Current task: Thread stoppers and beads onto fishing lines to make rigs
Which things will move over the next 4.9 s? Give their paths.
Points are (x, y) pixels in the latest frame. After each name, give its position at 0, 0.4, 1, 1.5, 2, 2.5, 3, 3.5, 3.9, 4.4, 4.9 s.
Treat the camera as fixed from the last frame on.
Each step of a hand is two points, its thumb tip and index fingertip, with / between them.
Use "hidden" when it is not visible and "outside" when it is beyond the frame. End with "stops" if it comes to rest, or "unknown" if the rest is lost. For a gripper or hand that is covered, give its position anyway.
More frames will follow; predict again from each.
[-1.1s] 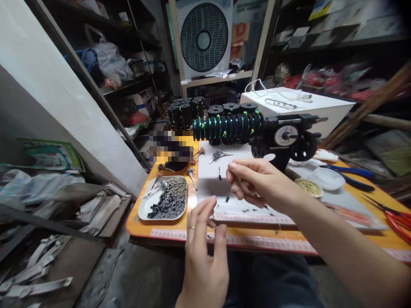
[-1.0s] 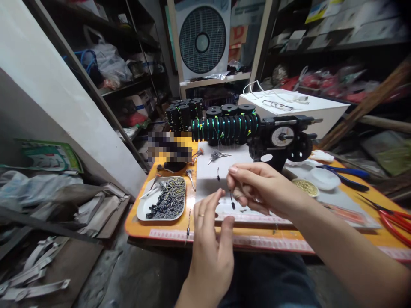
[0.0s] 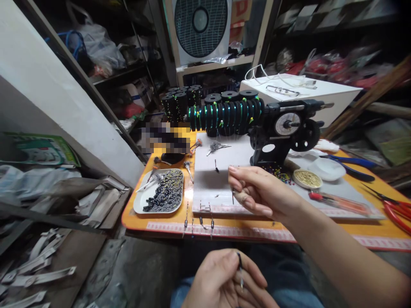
thin fishing line with black stoppers and beads: (236, 224) (236, 224) (221, 189) (227, 201) (226, 211) (226, 216) (227, 217) (227, 211) (218, 185) (226, 197) (227, 211)
left hand: (232, 249)/(260, 283) (236, 254)/(267, 275) (226, 184)/(234, 192) (228, 211)/(239, 229) (218, 229)/(231, 246) (216, 237)/(231, 257) (221, 241)/(235, 264) (228, 238)/(231, 254) (217, 195)/(217, 186) (233, 207)/(238, 223) (229, 228)/(242, 243)
right hand: (226, 168)/(236, 189) (226, 167)/(231, 189) (223, 171)/(213, 184) (222, 153)/(241, 174) (220, 156)/(235, 177) (220, 158)/(234, 178) (221, 158)/(236, 177) (224, 156)/(230, 178) (215, 166)/(211, 178) (219, 155)/(229, 172) (219, 156)/(229, 173)

